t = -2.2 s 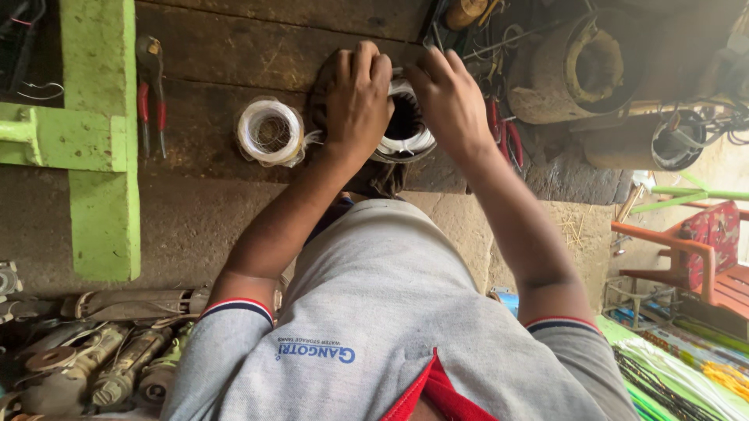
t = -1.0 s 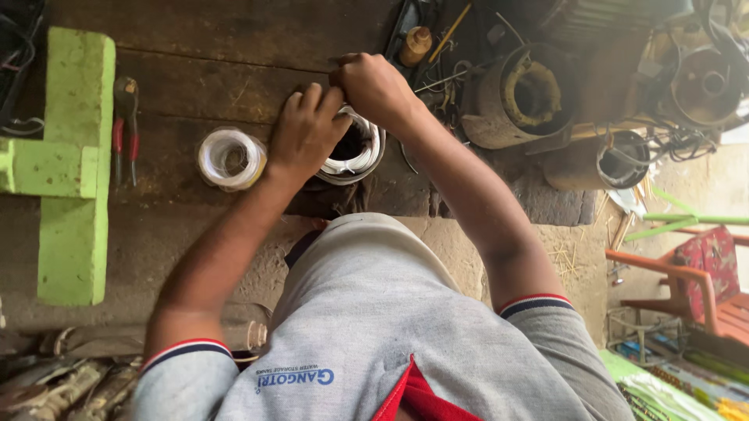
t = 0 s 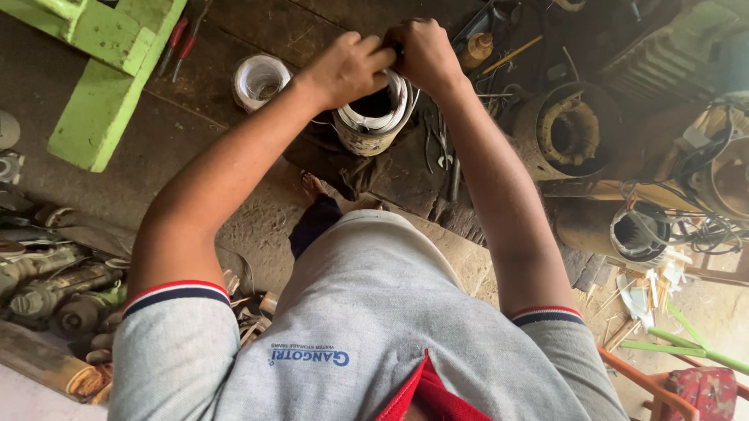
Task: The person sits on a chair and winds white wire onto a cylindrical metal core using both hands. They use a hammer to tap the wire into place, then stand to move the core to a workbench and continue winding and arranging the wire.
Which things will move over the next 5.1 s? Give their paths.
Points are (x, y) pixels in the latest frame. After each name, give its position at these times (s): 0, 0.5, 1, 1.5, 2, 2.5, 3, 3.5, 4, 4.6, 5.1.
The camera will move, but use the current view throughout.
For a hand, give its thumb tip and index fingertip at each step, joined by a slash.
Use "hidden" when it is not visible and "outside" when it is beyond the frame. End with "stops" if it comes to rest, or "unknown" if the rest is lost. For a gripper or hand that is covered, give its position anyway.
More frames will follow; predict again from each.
short length of white binding wire: hidden hidden (370, 70) (361, 73) (358, 102) (403, 96) (395, 103) (397, 105) (393, 102) (375, 61) (374, 61)
left hand: (383, 81)/(370, 74) (378, 77)/(375, 74) (371, 50)/(369, 56) (317, 94)/(313, 101) (372, 88)/(370, 83) (368, 85)/(355, 95) (369, 90)/(356, 80) (376, 98)/(355, 95) (372, 93)/(356, 95) (366, 95)/(357, 95) (366, 89)/(358, 86)
right hand: (390, 57)/(388, 47) (390, 64)/(385, 43) (371, 79)/(367, 77) (390, 39)/(386, 49) (370, 88)/(370, 74) (415, 49)/(420, 44) (404, 74)/(404, 54) (398, 59)/(390, 35) (399, 66)/(393, 50) (387, 54)/(381, 46) (380, 46)/(381, 40)

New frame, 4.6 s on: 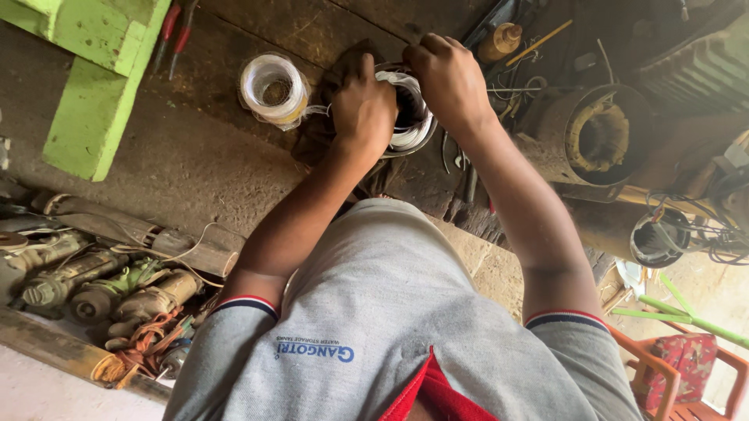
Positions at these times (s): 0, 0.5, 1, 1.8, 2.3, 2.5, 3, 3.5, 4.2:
short length of white binding wire: (398, 68) (396, 68) (401, 89) (406, 147) (411, 153) (426, 162) (407, 105) (411, 119) (416, 89)
left hand: (385, 101)/(375, 101) (385, 94)/(377, 92) (384, 87)/(377, 77) (403, 57)/(377, 55) (394, 32)/(382, 47) (392, 15)/(381, 32) (414, 142)/(413, 139) (390, 97)/(386, 92) (405, 87)/(403, 77)
right hand: (414, 64)/(408, 55) (407, 56)/(408, 49) (393, 122)/(392, 104) (387, 190)/(383, 181) (388, 197)/(381, 191) (394, 196)/(394, 194) (383, 241)/(378, 226) (420, 139)/(395, 122) (421, 97)/(421, 81)

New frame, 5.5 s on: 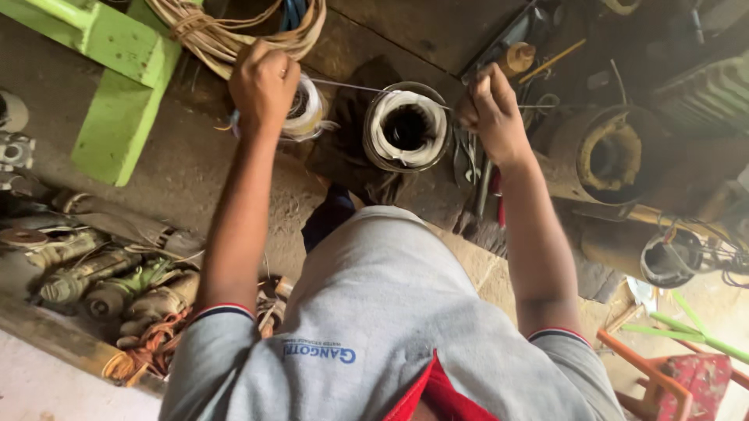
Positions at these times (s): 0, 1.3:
short length of white binding wire: (384, 91) (432, 112)
left hand: (292, 64)/(284, 72) (425, 98)/(418, 94)
right hand: (484, 87)/(477, 102) (453, 190)/(469, 180)

